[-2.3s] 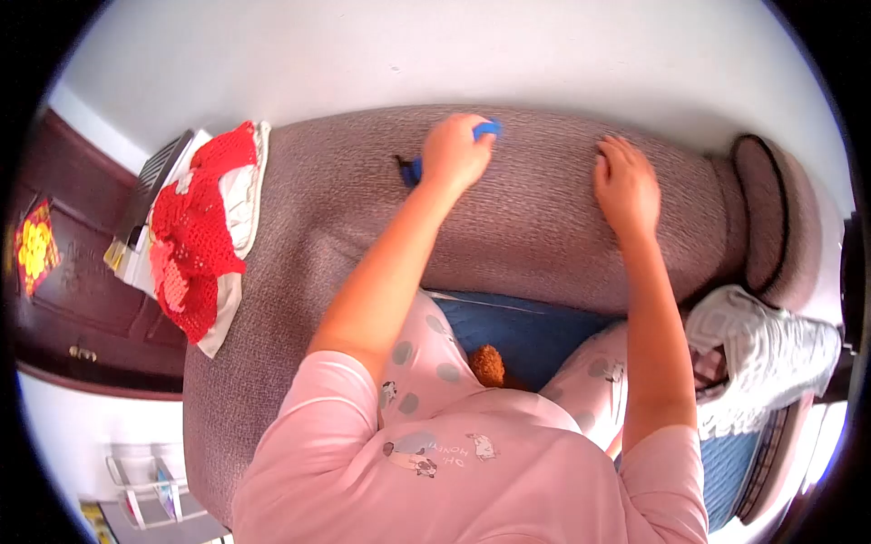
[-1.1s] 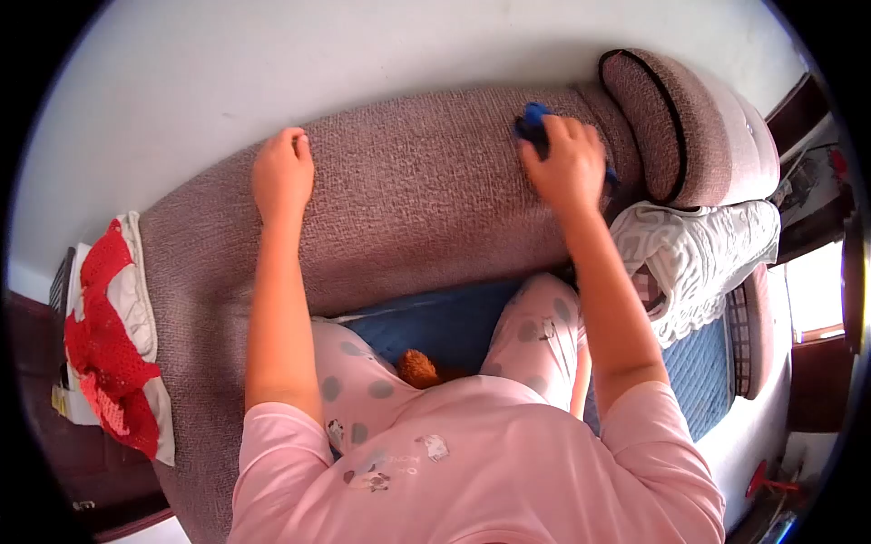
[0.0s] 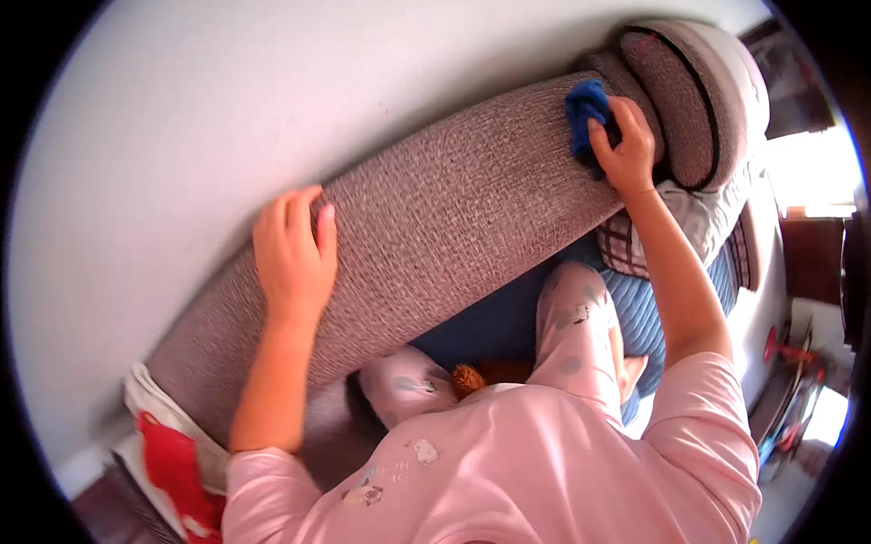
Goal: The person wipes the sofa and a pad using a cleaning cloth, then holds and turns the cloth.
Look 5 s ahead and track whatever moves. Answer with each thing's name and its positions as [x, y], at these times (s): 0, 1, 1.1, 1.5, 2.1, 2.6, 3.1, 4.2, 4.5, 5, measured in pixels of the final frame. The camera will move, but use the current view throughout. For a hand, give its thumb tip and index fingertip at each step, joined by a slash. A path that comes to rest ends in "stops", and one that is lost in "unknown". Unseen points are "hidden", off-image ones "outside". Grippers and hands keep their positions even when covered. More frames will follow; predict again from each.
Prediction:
blue and dark gray cleaning cloth: [592, 120] [598, 113] [595, 113] [585, 119] [630, 146] [445, 300] [539, 241] [551, 252] [646, 166] [531, 263]
left hand: [324, 207]/[314, 190] [312, 205]/[310, 191] [311, 203]/[310, 190] [310, 200]/[306, 188] [255, 308]/[236, 283] [249, 310]/[235, 286] [250, 313]/[236, 289] [528, 223]/[541, 179] [544, 194]/[542, 141] [538, 189]/[534, 143]
right hand: [593, 117]/[604, 99] [593, 136]/[605, 104] [593, 135]/[604, 104] [578, 127]/[588, 95] [624, 153]/[639, 135] [451, 309]/[452, 308] [532, 260]/[545, 254] [542, 263]/[554, 262] [625, 167]/[647, 169] [502, 280]/[534, 276]

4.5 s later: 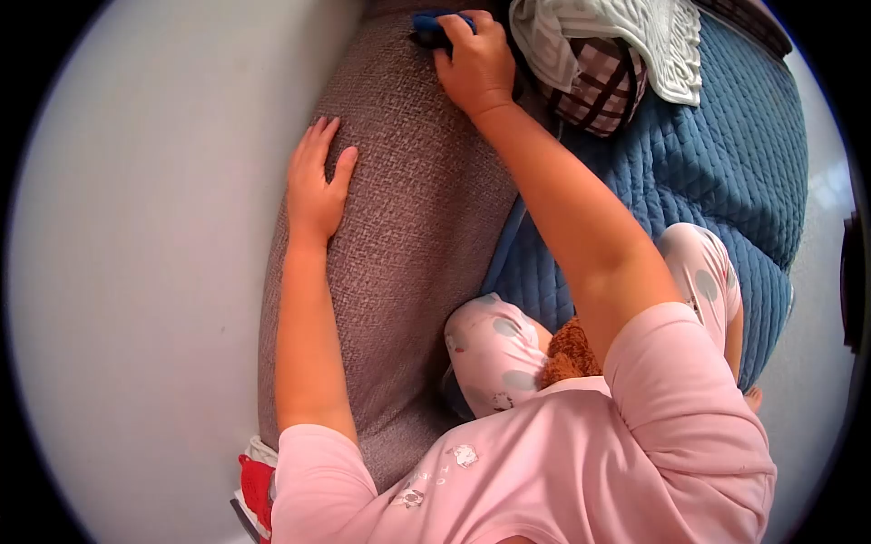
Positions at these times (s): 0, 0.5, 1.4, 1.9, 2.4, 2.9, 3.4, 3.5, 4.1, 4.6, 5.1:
blue and dark gray cleaning cloth: [438, 27] [401, 203] [406, 200] [458, 29] [415, 110] [408, 84] [392, 83] [413, 33] [392, 215] [452, 19] [382, 214]
right hand: [433, 49]/[434, 29] [401, 237]/[404, 211] [404, 221]/[408, 200] [452, 37]/[469, 23] [418, 123]/[423, 102] [408, 104]/[419, 79] [397, 94]/[403, 76] [415, 43]/[426, 27] [401, 234]/[396, 215] [455, 26]/[466, 15] [392, 228]/[385, 218]

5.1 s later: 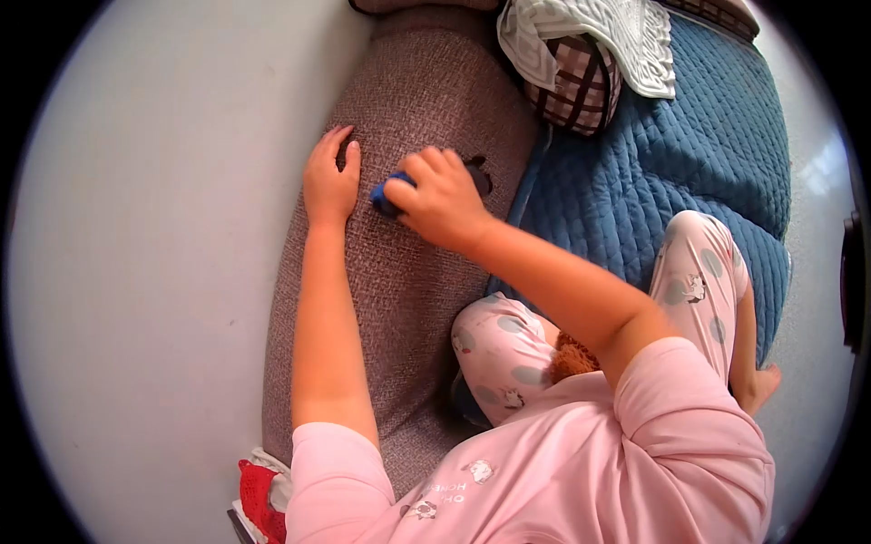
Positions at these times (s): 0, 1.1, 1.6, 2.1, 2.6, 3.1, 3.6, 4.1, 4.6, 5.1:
blue and dark gray cleaning cloth: [393, 194] [418, 100] [411, 110] [385, 117] [391, 154] [429, 74] [393, 177] [388, 288] [424, 156] [376, 353]
left hand: [354, 143]/[348, 128] [355, 142]/[350, 129] [354, 142]/[348, 128] [352, 144]/[348, 131] [351, 142]/[347, 129] [353, 140]/[349, 128] [409, 180]/[355, 146] [385, 299]/[391, 276] [411, 135]/[414, 121] [377, 355]/[378, 340]
right hand: [402, 209]/[397, 196] [428, 111]/[427, 100] [418, 129]/[419, 110] [396, 115]/[389, 109] [402, 171]/[395, 160] [431, 82]/[431, 69] [414, 144]/[385, 161] [627, 209]/[617, 208] [613, 190]/[605, 192] [622, 203]/[620, 213]

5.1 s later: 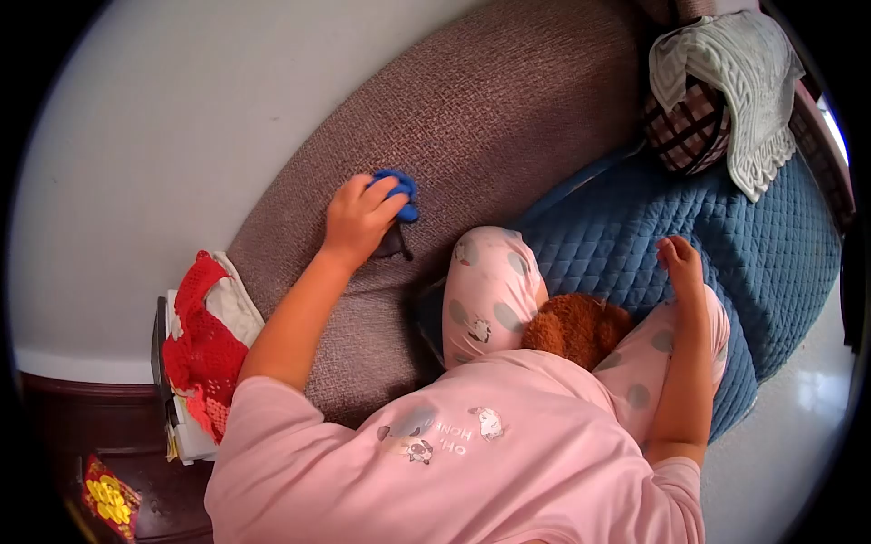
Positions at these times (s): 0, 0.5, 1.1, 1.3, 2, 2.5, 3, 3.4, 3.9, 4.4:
blue and dark gray cleaning cloth: [395, 208] [467, 86] [377, 206] [414, 166] [380, 205] [442, 131] [410, 138] [368, 187] [475, 56] [369, 197]
left hand: [393, 212]/[405, 197] [470, 62]/[468, 48] [373, 212]/[381, 194] [409, 160]/[422, 141] [371, 204]/[383, 188] [438, 121]/[451, 104] [403, 134]/[408, 115] [364, 180]/[375, 163] [479, 34]/[467, 25] [361, 200]/[369, 180]
right hand: [663, 238]/[657, 245] [519, 55]/[504, 38] [488, 42]/[490, 25] stops

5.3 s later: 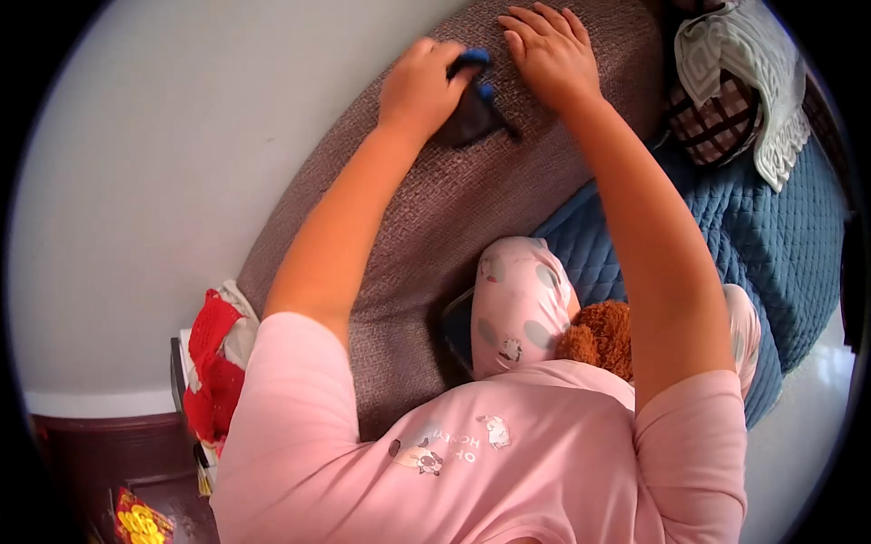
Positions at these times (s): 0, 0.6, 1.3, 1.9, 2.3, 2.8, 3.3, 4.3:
blue and dark gray cleaning cloth: [471, 92] [385, 234] [457, 71] [395, 266] [526, 112] [425, 179] [427, 191] [417, 171]
left hand: [472, 70]/[464, 55] [385, 221]/[396, 214] [439, 42]/[441, 24] [380, 123]/[375, 100] stops
right hand: [510, 34]/[509, 17] [511, 35]/[513, 19] [453, 110]/[465, 46] [407, 269]/[392, 257] [536, 107]/[527, 77] [436, 170]/[425, 161] [399, 212]/[388, 203] [381, 213]/[361, 200]

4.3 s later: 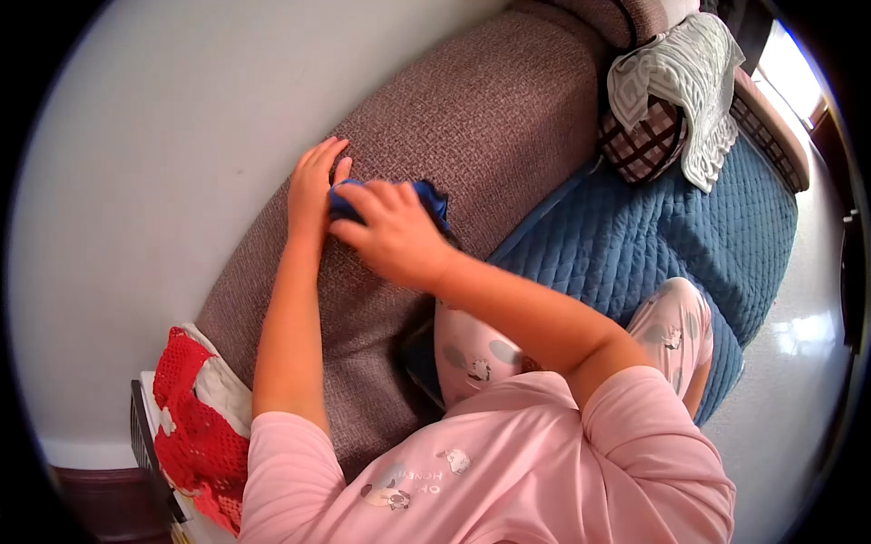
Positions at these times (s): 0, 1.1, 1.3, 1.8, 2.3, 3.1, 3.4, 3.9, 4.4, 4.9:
blue and dark gray cleaning cloth: [391, 201] [388, 172] [489, 59] [478, 101] [459, 92] [418, 180] [575, 123] [518, 175] [536, 172] [569, 141]
right hand: [357, 241]/[339, 229] [386, 193]/[375, 188] [492, 72]/[479, 60] [458, 105]/[451, 96] [461, 112]/[446, 103] [406, 210]/[389, 200] [569, 128]/[582, 114] [509, 185]/[522, 166] [527, 177]/[542, 165] [565, 143]/[580, 135]

